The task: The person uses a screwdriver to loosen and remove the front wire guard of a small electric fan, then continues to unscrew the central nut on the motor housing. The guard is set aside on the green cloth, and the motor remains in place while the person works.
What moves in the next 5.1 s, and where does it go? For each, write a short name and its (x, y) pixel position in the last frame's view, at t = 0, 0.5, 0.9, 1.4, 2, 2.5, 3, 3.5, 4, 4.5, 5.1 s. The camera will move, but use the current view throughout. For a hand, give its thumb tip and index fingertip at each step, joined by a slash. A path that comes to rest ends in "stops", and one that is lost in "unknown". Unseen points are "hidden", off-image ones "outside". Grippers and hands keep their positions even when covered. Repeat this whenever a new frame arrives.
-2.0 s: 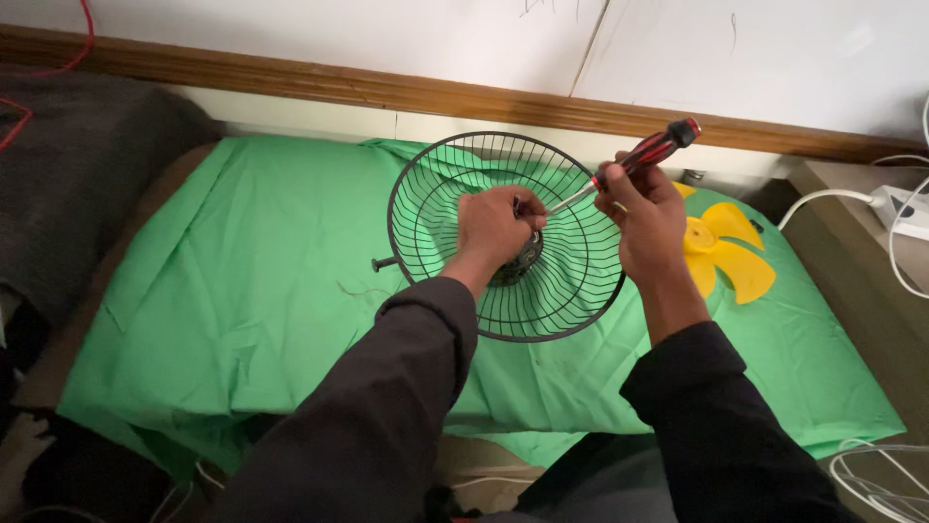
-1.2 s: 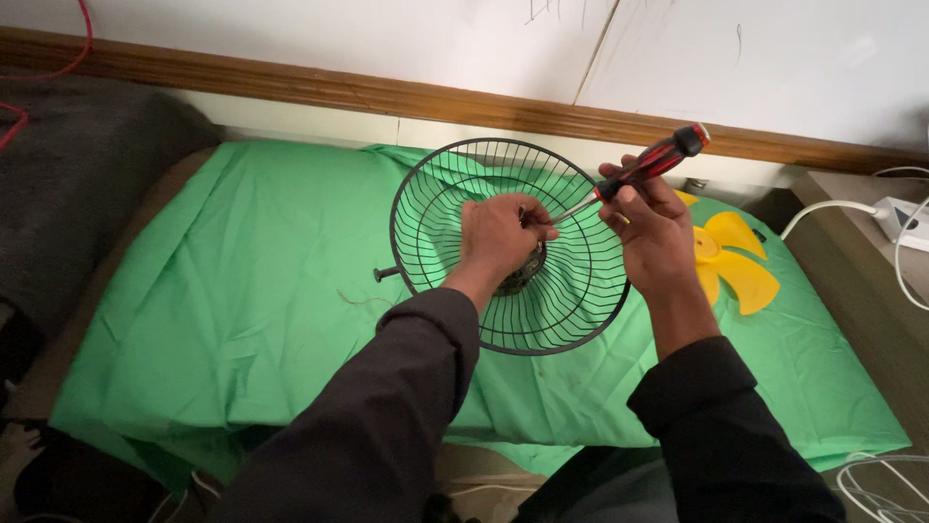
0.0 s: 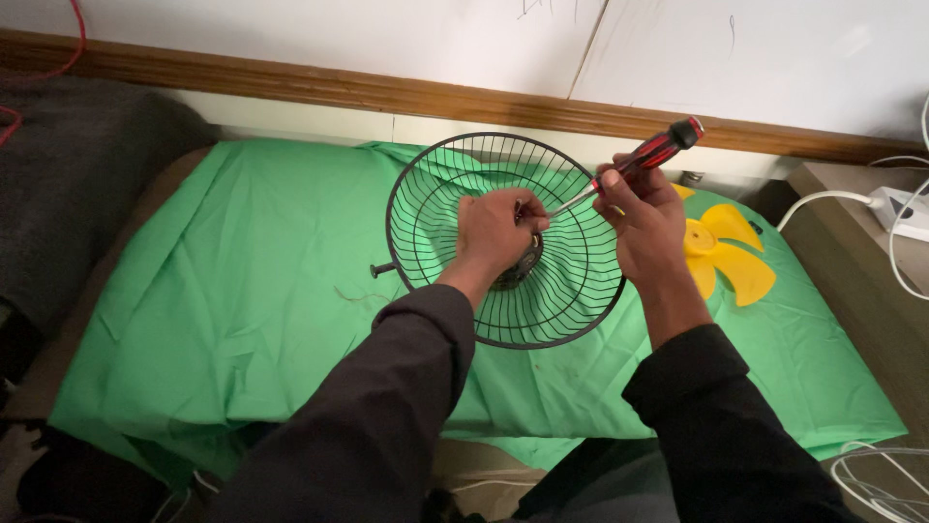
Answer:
red and black screwdriver: (636, 161) (636, 164) (635, 159) (633, 160) (645, 165) (636, 158) (630, 159) (643, 165) (645, 168) (646, 170) (650, 178)
left hand: (549, 220)/(542, 221) (550, 225)/(540, 223) (554, 225)/(541, 224) (550, 229)/(535, 224) (557, 224)/(549, 222) (558, 229)/(550, 225) (557, 229)/(548, 224) (557, 233)/(548, 223) (561, 233)/(550, 225) (559, 234)/(548, 226) (560, 248)/(543, 228)
right hand: (612, 176)/(619, 160) (607, 180)/(607, 166) (611, 181)/(611, 162) (606, 185)/(610, 162) (611, 174)/(624, 155) (610, 184)/(617, 153) (606, 189)/(612, 155) (618, 191)/(627, 161) (621, 192)/(629, 163) (621, 190)/(625, 167) (623, 188)/(636, 181)

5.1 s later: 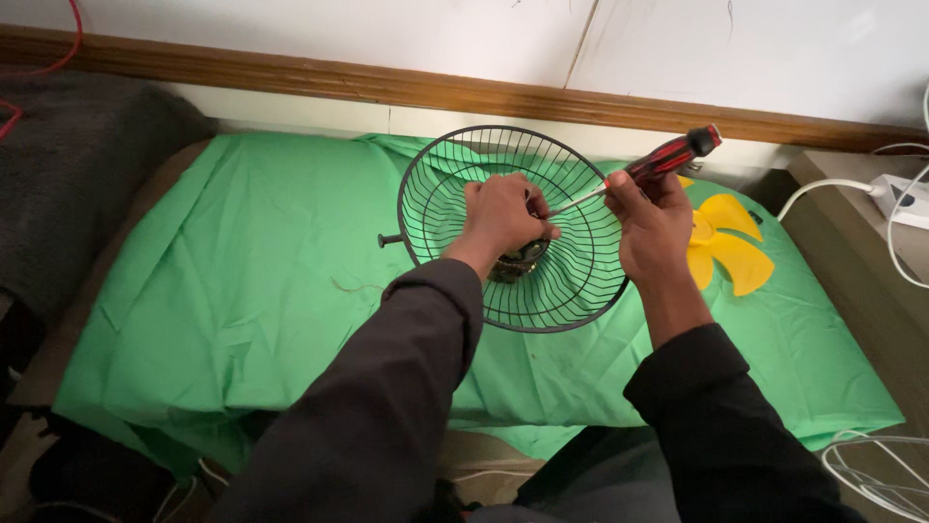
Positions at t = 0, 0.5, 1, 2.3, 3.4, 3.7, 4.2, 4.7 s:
red and black screwdriver: (647, 167) (651, 164) (650, 165) (649, 168) (646, 163) (642, 166) (639, 160) (626, 150)
left hand: (558, 239)/(541, 219) (560, 252)/(544, 214) (559, 251)/(545, 210) (528, 267)/(540, 202) (513, 261)/(541, 205) (513, 259)/(540, 208) (549, 240)/(537, 226) (546, 239)/(529, 232)
right hand: (621, 178)/(633, 171) (633, 177)/(653, 148) (627, 176)/(650, 155) (628, 176)/(648, 158) (617, 180)/(641, 153) (615, 183)/(638, 156) (606, 177)/(611, 157) (590, 179)/(592, 160)

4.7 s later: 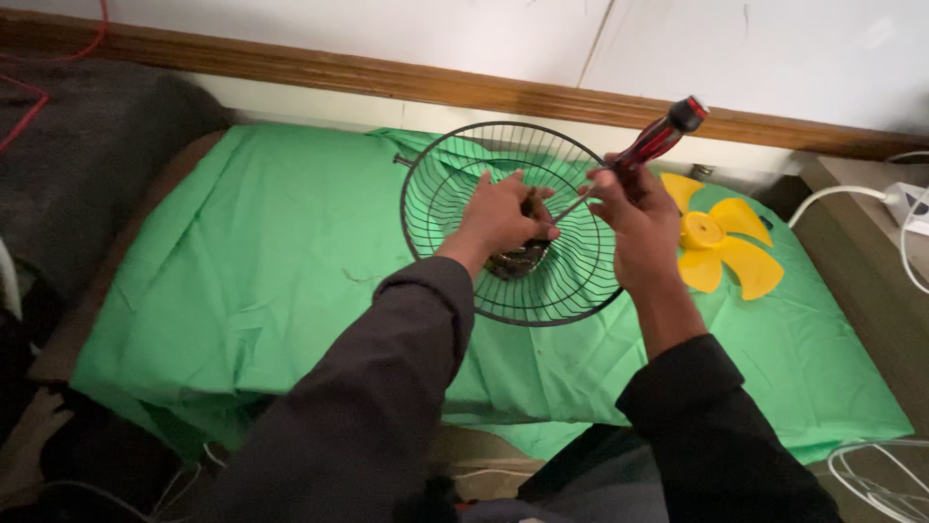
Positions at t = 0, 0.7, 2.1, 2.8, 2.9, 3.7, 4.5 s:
left hand: (556, 237)/(540, 230) (556, 237)/(543, 231) (557, 234)/(543, 228) (558, 236)/(543, 231) (559, 236)/(542, 230) (555, 230)/(539, 225) (558, 232)/(550, 201)
right hand: (603, 177)/(606, 159) (619, 186)/(627, 154) (622, 179)/(628, 152) (624, 176)/(636, 157) (614, 170)/(626, 159) (626, 180)/(634, 160) (619, 178)/(619, 157)

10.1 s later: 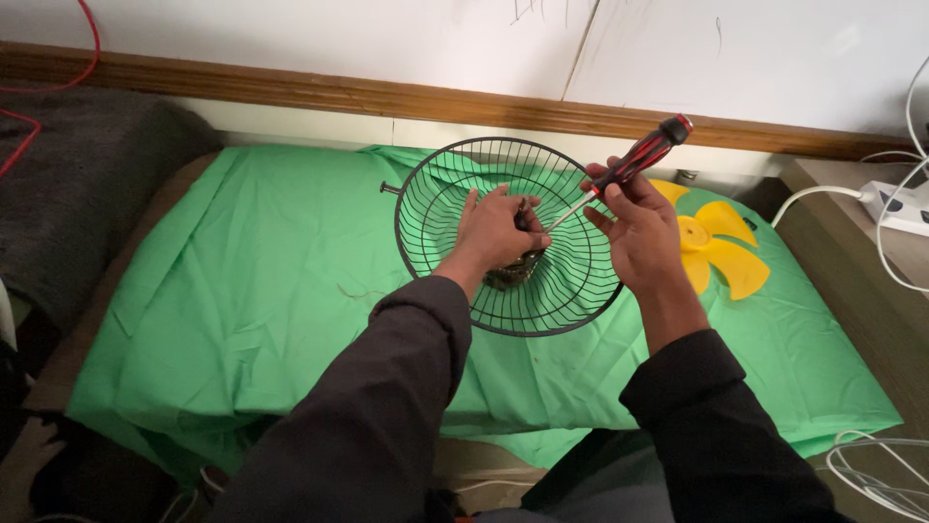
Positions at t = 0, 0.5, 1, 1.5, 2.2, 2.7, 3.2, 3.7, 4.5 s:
right hand: (613, 190)/(611, 166) (605, 186)/(611, 170) (608, 193)/(611, 166) (600, 193)/(609, 163) (611, 186)/(612, 161) (594, 189)/(609, 157) (601, 187)/(614, 154) (607, 180)/(621, 148) (604, 189)/(620, 154)

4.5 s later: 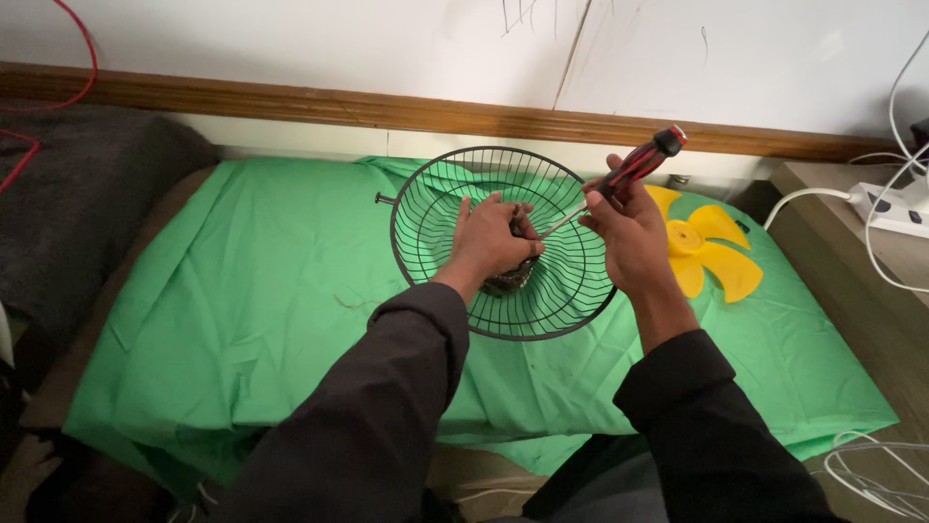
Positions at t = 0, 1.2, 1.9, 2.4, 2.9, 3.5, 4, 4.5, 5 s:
red and black screwdriver: (626, 173) (620, 165) (621, 161) (624, 166) (617, 161) (606, 155) (621, 166) stops
right hand: (595, 195)/(611, 160) (598, 196)/(604, 178) (600, 193)/(606, 175) (604, 186)/(605, 162) (595, 186)/(596, 161) (601, 188)/(594, 168) (602, 196)/(601, 171) (596, 197)/(592, 178) (597, 199)/(598, 164)

